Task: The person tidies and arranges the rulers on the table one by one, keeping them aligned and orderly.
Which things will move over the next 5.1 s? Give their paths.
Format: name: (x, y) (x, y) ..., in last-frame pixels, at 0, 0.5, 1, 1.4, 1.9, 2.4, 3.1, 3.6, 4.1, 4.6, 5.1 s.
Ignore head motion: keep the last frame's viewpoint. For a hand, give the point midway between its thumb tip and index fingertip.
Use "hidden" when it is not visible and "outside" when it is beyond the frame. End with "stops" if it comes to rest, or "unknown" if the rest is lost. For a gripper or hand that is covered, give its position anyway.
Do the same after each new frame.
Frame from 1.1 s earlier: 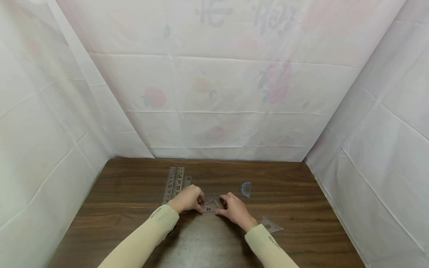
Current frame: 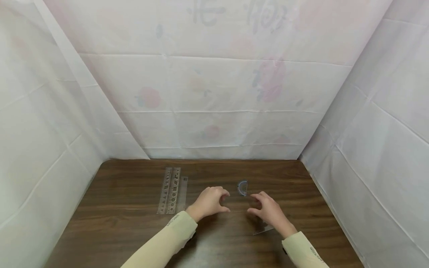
clear set square with round hole: (262, 228) (262, 228) (262, 228) (262, 228) (265, 226) (265, 227) (260, 206) (251, 191) (242, 192) (238, 200) (237, 203)
left hand: (223, 205) (240, 217) (251, 229) (252, 235) (256, 234) (256, 232) (251, 209) (241, 195) (232, 196) (228, 204) (227, 207)
right hand: (244, 205) (260, 219) (269, 229) (269, 231) (265, 231) (264, 230) (261, 210) (251, 196) (241, 196) (236, 204) (235, 207)

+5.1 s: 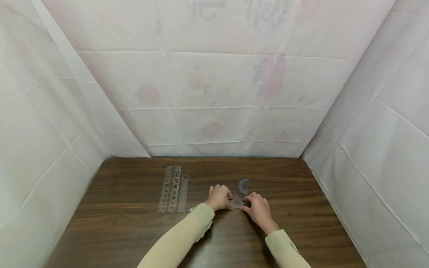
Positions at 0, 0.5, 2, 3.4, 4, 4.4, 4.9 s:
clear set square with round hole: (237, 203) (237, 203) hidden (246, 206) (246, 206) (246, 206) hidden
blue transparent protractor: (243, 186) (243, 186) (244, 188) (254, 186) (267, 185) (268, 192) (265, 199)
left hand: (228, 206) (227, 206) (239, 197) (247, 187) (260, 188) (261, 195) (258, 201)
right hand: (236, 206) (235, 207) (243, 183) (251, 187) (265, 187) (267, 195) (263, 201)

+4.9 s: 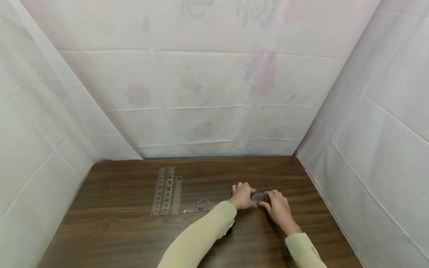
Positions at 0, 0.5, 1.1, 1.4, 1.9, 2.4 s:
left hand: (252, 201) (249, 207) (248, 207) (247, 207) (247, 207) (241, 197)
right hand: (258, 200) (256, 204) (256, 204) (255, 204) (256, 202) (253, 192)

